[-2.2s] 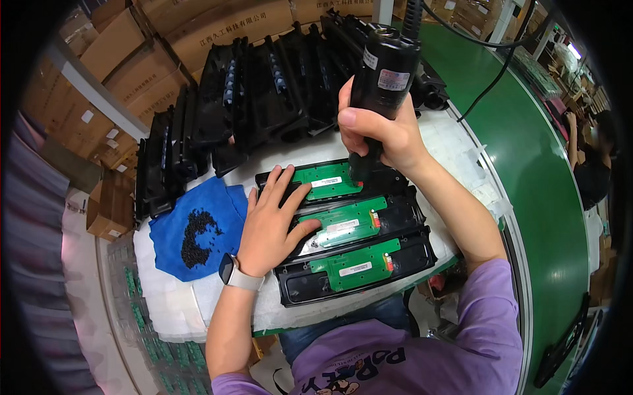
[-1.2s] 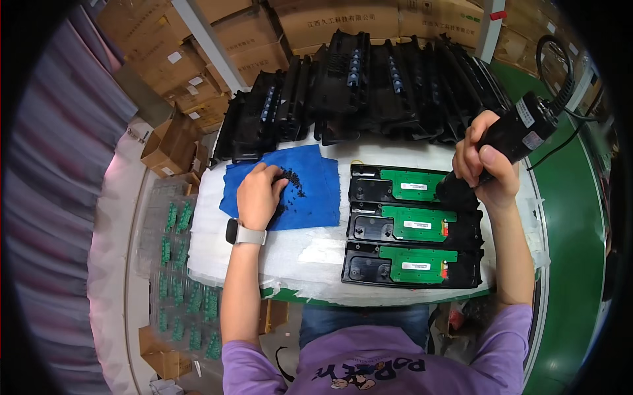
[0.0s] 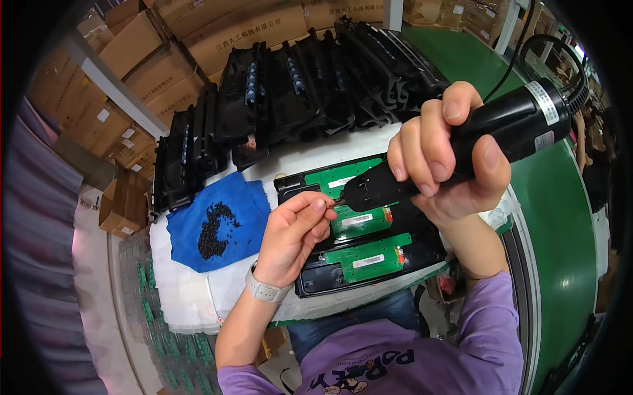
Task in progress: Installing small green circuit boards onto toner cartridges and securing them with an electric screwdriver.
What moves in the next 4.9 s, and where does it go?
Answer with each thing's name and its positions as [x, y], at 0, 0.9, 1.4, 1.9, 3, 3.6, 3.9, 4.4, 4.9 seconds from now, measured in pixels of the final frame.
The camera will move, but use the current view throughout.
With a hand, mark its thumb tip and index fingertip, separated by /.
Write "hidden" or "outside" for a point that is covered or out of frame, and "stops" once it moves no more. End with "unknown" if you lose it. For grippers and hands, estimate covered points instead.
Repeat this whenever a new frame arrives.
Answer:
black electric screwdriver: [460, 146] [419, 118] [413, 89] [391, 88] [423, 131] [322, 92] [290, 107] [284, 110] [290, 110]
pinch of small black screws: [329, 204] [310, 205] [287, 189] [292, 190] [332, 218] [271, 199] [261, 205] [258, 199] [286, 205]
left hand: [319, 202]/[331, 200] [302, 197]/[314, 202] [285, 190]/[288, 186] [291, 192]/[293, 188] [332, 219]/[332, 216] [265, 193]/[278, 189] [255, 196]/[264, 187] [251, 192]/[266, 196] [283, 197]/[283, 197]
right hand: [503, 148]/[453, 111] [422, 77]/[406, 87] [387, 86]/[389, 89] [363, 91]/[373, 102] [441, 104]/[404, 102] [286, 101]/[294, 110] [259, 126]/[272, 127] [253, 128]/[267, 131] [262, 131]/[272, 127]

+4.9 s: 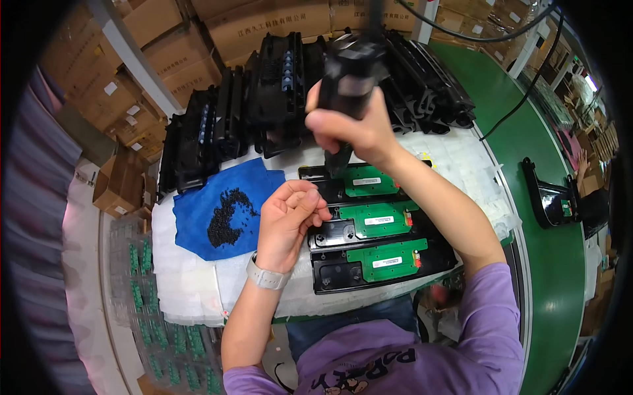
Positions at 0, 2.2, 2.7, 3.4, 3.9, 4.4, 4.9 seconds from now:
black electric screwdriver: [346, 101] [457, 151] [453, 147] [421, 131] [390, 124] [461, 145] [474, 157]
pinch of small black screws: [315, 197] [359, 218] [355, 223] [325, 201] [332, 204] [333, 204] [352, 213]
left hand: [313, 188]/[312, 188] [355, 221]/[356, 213] [355, 230]/[356, 223] [322, 194]/[333, 193] [332, 200]/[340, 204] [331, 198]/[337, 199] [347, 211]/[351, 214]
right hand: [317, 116]/[323, 115] [469, 138]/[436, 122] [463, 112]/[442, 115] [389, 137]/[385, 129] [358, 147]/[366, 146] [456, 140]/[430, 122] [491, 149]/[458, 125]

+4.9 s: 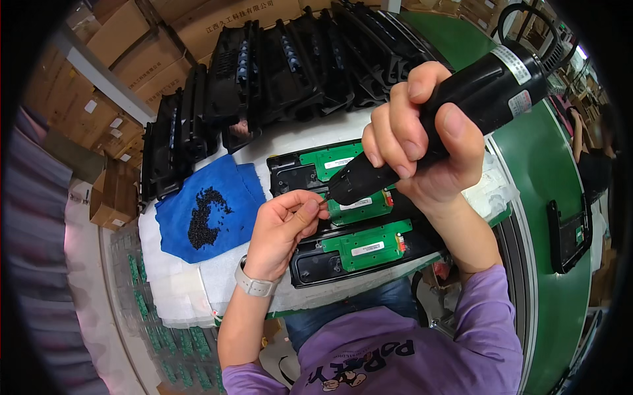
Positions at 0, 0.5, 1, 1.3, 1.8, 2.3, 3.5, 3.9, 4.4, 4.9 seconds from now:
black electric screwdriver: [440, 126] [428, 113] [370, 111] [351, 120] [432, 128] [433, 137] [390, 100] [398, 112] [362, 137] [418, 120]
pinch of small black screws: [322, 201] [316, 198] [298, 195] [313, 202] [311, 202] [322, 212] [294, 199] [292, 197] [293, 194] [326, 198]
left hand: [315, 200]/[322, 203] [305, 193]/[318, 193] [296, 190]/[306, 185] [312, 197]/[313, 198] [313, 199]/[315, 204] [323, 211]/[318, 210] [290, 193]/[296, 184] [288, 190]/[299, 181] [287, 187]/[300, 178] [318, 200]/[328, 192]
right hand: [461, 113]/[414, 88] [426, 84]/[392, 80] [323, 143]/[331, 129] [309, 162]/[319, 150] [458, 88]/[431, 83] [459, 109]/[431, 95] [357, 119]/[365, 116] [356, 139]/[356, 127] [335, 143]/[326, 128] [438, 77]/[418, 76]

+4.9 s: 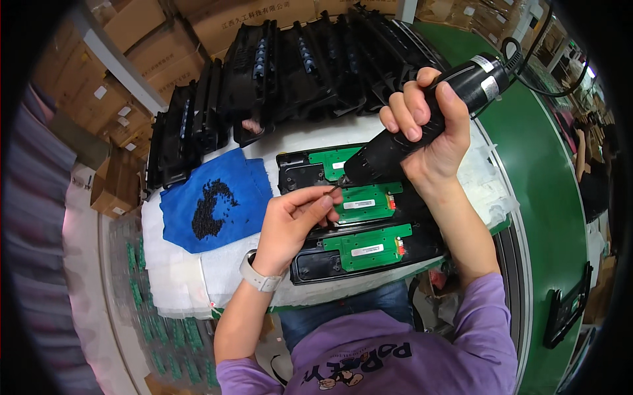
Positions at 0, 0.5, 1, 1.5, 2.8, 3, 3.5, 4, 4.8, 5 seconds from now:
black electric screwdriver: [425, 123] [449, 125] [449, 134] [448, 136] [373, 150] [360, 152] [358, 169] [442, 135] [424, 114] [415, 116]
pinch of small black screws: [332, 196] [327, 199] [327, 207] [334, 210] [293, 186] [299, 186] [314, 197] [329, 208] [291, 198] [298, 197]
left hand: [325, 197]/[334, 190] [322, 200]/[332, 197] [316, 203]/[339, 205] [328, 215]/[340, 211] [287, 178]/[303, 181] [293, 180]/[306, 188] [316, 195]/[313, 194] [327, 203]/[325, 206] [298, 197]/[299, 180] [303, 194]/[305, 182]
right hand: [446, 85]/[427, 83] [474, 92]/[453, 83] [481, 100]/[460, 88] [470, 105]/[447, 89] [320, 198]/[324, 172] [315, 208]/[315, 171] [317, 217]/[318, 187] [466, 99]/[443, 95] [389, 122]/[390, 115] [379, 134]/[382, 126]

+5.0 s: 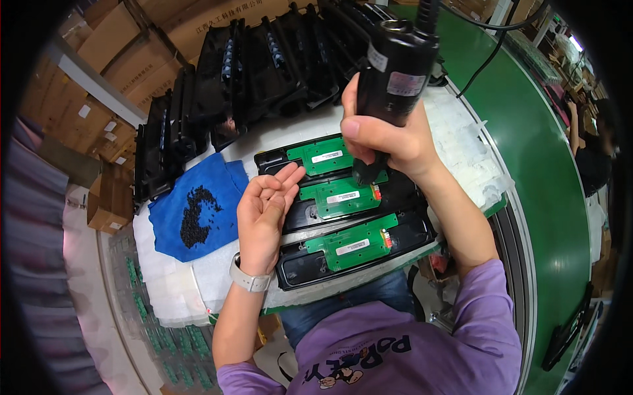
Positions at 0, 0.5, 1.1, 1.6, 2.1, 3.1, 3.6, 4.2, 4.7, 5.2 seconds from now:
black electric screwdriver: [386, 101] [380, 113] [434, 123] [423, 124] [412, 125] [384, 116] [365, 142] [406, 142] [432, 129] [427, 125]
pinch of small black screws: [278, 197] [282, 193] [308, 199] [318, 207] [314, 208] [276, 197] [292, 196] [293, 200] [314, 201] [326, 211]
left hand: [284, 193]/[284, 181] [278, 183]/[289, 178] [303, 193]/[305, 193] [317, 209]/[312, 205] [312, 208]/[307, 210] [275, 191]/[282, 177] [288, 188]/[295, 176] [280, 185]/[323, 178] [310, 205]/[315, 198] [322, 216]/[322, 212]
right hand: [347, 124]/[352, 115] [337, 151]/[347, 143] [454, 96]/[430, 82] [433, 95]/[414, 93] [425, 80]/[398, 78] [336, 144]/[339, 128] [318, 195]/[322, 172] [427, 140]/[384, 113] [463, 103]/[435, 81] [435, 106]/[403, 91]

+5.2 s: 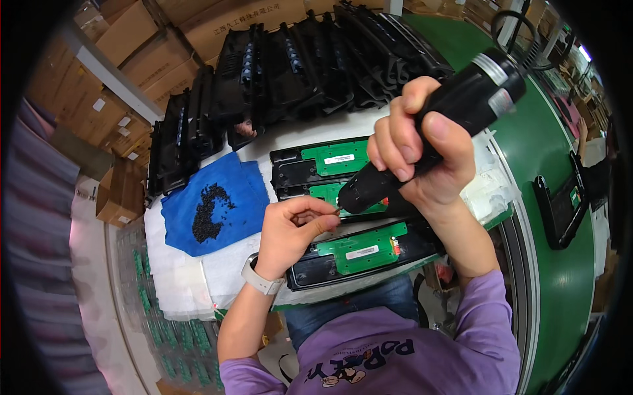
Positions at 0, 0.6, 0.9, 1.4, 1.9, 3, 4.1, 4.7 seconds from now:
black electric screwdriver: [433, 131] [437, 115] [423, 122] [408, 128] [442, 131] [382, 76] [368, 100] [353, 97]
black toner cartridge with green circuit board: [368, 209] [357, 198] [356, 199] [358, 198] [346, 201] stops
black toner cartridge with green circuit board: [339, 159] [341, 159] [342, 157] [344, 157] [302, 173] stops
left hand: [333, 218]/[333, 214] [345, 233]/[338, 199] [344, 232]/[341, 205] [347, 229]/[342, 205] [260, 195]/[256, 185] [249, 173]/[259, 169] [292, 190]/[303, 185] [304, 196]/[303, 187]
right hand: [441, 114]/[412, 100] [393, 143]/[392, 139] [377, 152]/[380, 147] [367, 174]/[370, 161] [452, 131]/[429, 113] [366, 75]/[342, 70] [386, 85]/[352, 58] [362, 46]/[338, 54]

